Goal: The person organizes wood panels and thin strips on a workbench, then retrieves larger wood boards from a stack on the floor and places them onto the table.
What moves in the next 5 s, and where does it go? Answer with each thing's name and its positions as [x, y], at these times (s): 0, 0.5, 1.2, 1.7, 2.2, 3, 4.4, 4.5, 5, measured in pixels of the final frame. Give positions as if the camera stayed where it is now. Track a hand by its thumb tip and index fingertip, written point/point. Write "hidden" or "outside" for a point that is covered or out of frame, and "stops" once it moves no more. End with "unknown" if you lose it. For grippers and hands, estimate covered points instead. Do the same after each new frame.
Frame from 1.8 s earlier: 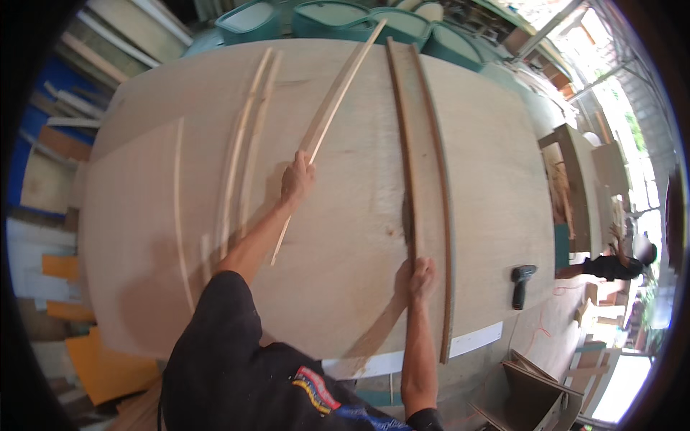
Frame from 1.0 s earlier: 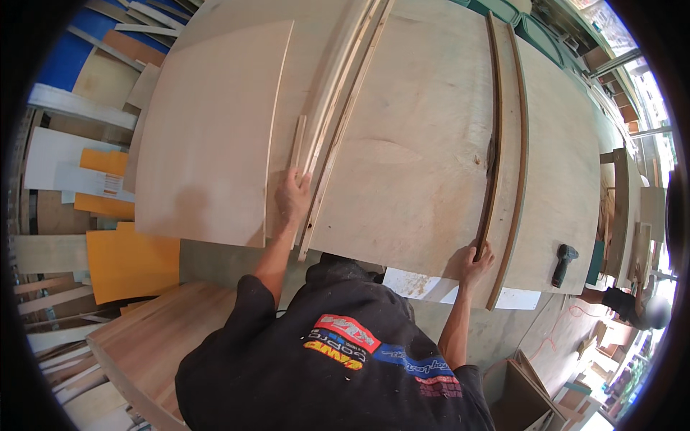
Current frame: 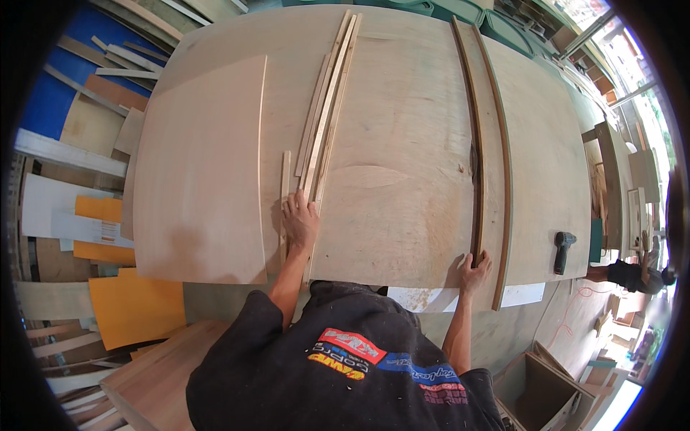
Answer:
long pale wood strip: [321, 125] [314, 147] stops
long pale wood strip: [330, 133] [337, 135] [373, 167] [410, 215] [434, 258] [456, 283] [461, 264] [460, 264] [461, 257]
left hand: [312, 202]/[301, 191] [328, 204]/[320, 194] [377, 185]/[386, 194] [422, 228]/[427, 240] [436, 259]/[413, 249] [458, 268]/[446, 269] [470, 237]/[460, 230] [469, 234]/[459, 227] [467, 222]/[461, 223]
right hand: [471, 256]/[485, 252] [476, 254]/[486, 252] [418, 310]/[415, 307] [454, 333]/[439, 327] [441, 361]/[442, 362] [434, 372]/[429, 373] [441, 352]/[434, 359] [441, 351]/[435, 358] [444, 344]/[437, 351]

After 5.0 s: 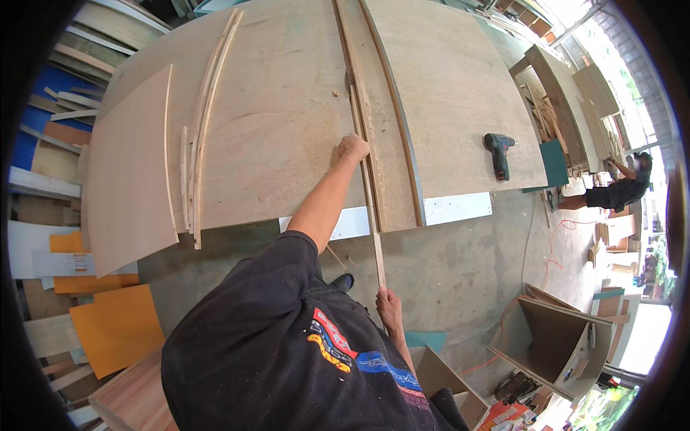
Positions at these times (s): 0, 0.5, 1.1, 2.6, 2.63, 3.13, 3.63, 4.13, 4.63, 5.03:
long pale wood strip: [368, 183] [368, 177] [365, 180] [363, 163] [364, 164] [362, 160] [362, 146] [363, 149] [361, 150] [359, 136]
left hand: [361, 146]/[357, 150] [364, 138]/[355, 139] [366, 160]/[359, 160] [361, 147]/[356, 149] [362, 151]/[356, 152] [365, 154]/[356, 155] [361, 132]/[353, 134] [367, 149]/[358, 153] [366, 154]/[359, 157] [360, 135]/[355, 137]
right hand: [382, 287]/[378, 298] [382, 278]/[378, 290] [379, 272]/[376, 284] [380, 243]/[374, 262] [380, 243]/[374, 261] [383, 282]/[376, 297] [381, 258]/[374, 274] [380, 248]/[374, 265] [382, 283]/[375, 298] [379, 261]/[375, 278]

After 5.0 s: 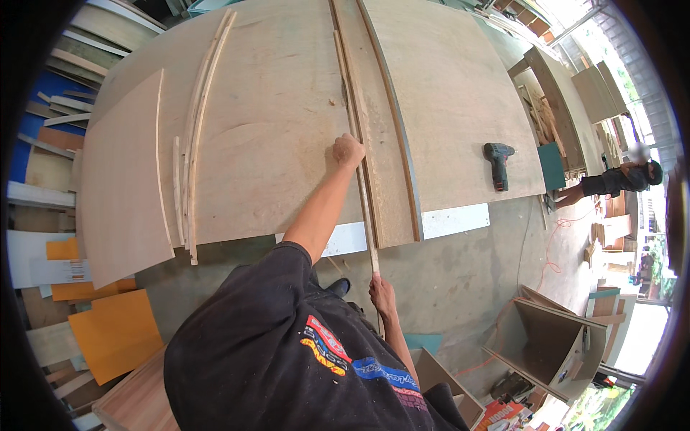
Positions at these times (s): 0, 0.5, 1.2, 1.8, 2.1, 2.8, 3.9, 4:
long pale wood strip: [357, 145] [357, 149] [356, 143] [358, 137] [354, 138] [357, 131] [354, 119] [355, 119]
left hand: [358, 145]/[353, 146] [361, 159]/[354, 162] [359, 160]/[355, 164] [361, 153]/[354, 158] [365, 171]/[359, 175] [362, 158]/[357, 161] [360, 144]/[355, 145] [359, 143]/[355, 145]
right hand: [377, 273]/[372, 289] [375, 261]/[370, 277] [377, 276]/[371, 291] [376, 254]/[370, 271] [377, 259]/[370, 273] [376, 261]/[371, 277] [374, 245]/[369, 261] [374, 243]/[369, 260]

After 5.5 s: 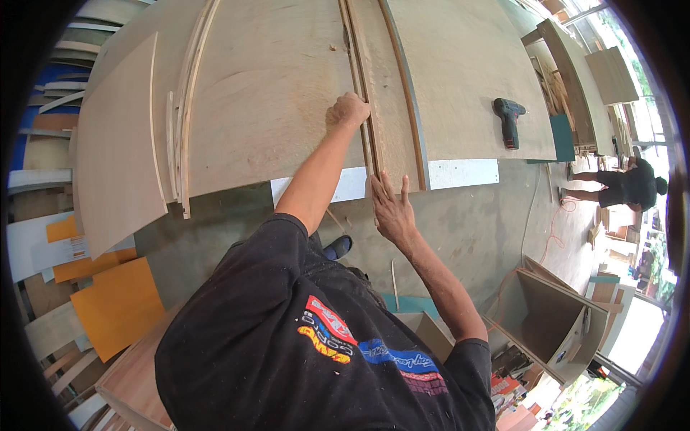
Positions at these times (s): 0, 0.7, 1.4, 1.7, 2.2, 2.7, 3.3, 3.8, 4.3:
long pale wood strip: [357, 75] [354, 60] [352, 51] [351, 48] [351, 42] [350, 36] [348, 32] [349, 27] [345, 15]
left hand: [366, 105]/[360, 104] [366, 100]/[357, 101] [364, 94]/[356, 98] [363, 89]/[355, 93] [362, 83]/[352, 91] [361, 78]/[349, 90] [358, 73]/[349, 86] [359, 81]/[347, 85] [364, 89]/[349, 98]
right hand: [384, 212]/[377, 186] [383, 209]/[378, 182] [383, 199]/[377, 175] [378, 192]/[375, 170] [378, 184]/[376, 165] [378, 182]/[375, 165] [378, 180]/[375, 161] [376, 171]/[373, 154] [371, 141]/[370, 133]

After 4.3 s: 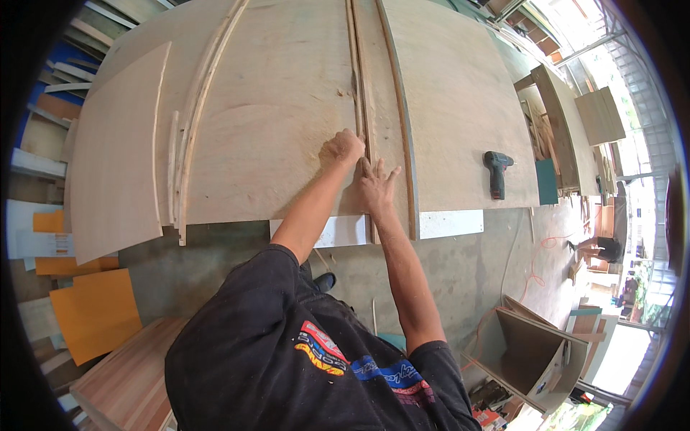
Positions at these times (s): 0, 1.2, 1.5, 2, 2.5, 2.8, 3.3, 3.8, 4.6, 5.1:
long pale wood strip: [356, 60] [352, 52] [351, 49] [352, 46] [352, 52] [351, 49] stops
left hand: [365, 137]/[349, 144] [274, 138]/[266, 150] [277, 138]/[267, 151] stops
right hand: [367, 189]/[365, 180] [365, 165]/[364, 144] [368, 155]/[364, 124] [370, 152]/[367, 131] [369, 153]/[368, 137] [367, 147]/[366, 129] [366, 135]/[364, 118] [367, 133]/[363, 127] [365, 126]/[362, 121] [364, 120]/[363, 118]

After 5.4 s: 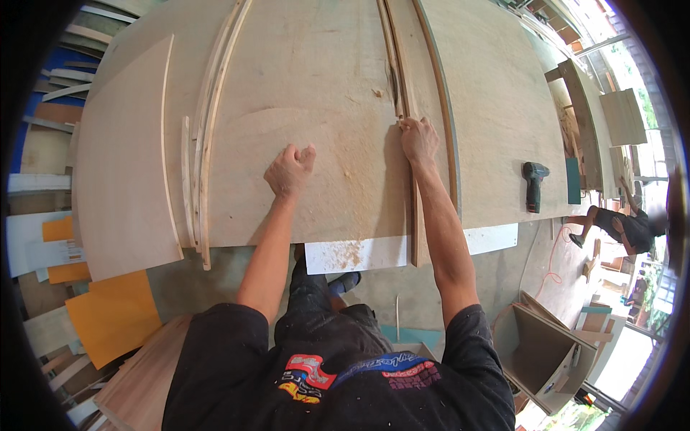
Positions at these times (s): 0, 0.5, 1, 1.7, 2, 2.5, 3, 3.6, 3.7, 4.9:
long pale wood strip: [387, 33] [387, 33] [389, 30] [390, 42] [391, 44] [390, 45] [389, 43] [386, 41] [387, 41] [379, 11]
left hand: [311, 149]/[296, 163] [312, 149]/[297, 164] [304, 127]/[300, 137] [386, 44]/[381, 46] [389, 47]/[381, 46] [389, 44]/[381, 43] [392, 41]/[382, 39] [390, 38]/[381, 38] [389, 38]/[381, 38] [382, 10]/[378, 14]
right hand: [407, 125]/[404, 122] [406, 122]/[408, 117] [408, 124]/[419, 122] [406, 129]/[415, 129] [407, 132]/[414, 133] [408, 128]/[416, 133] [405, 121]/[417, 134] [404, 120]/[417, 135] [404, 120]/[417, 135] [402, 183]/[420, 193]

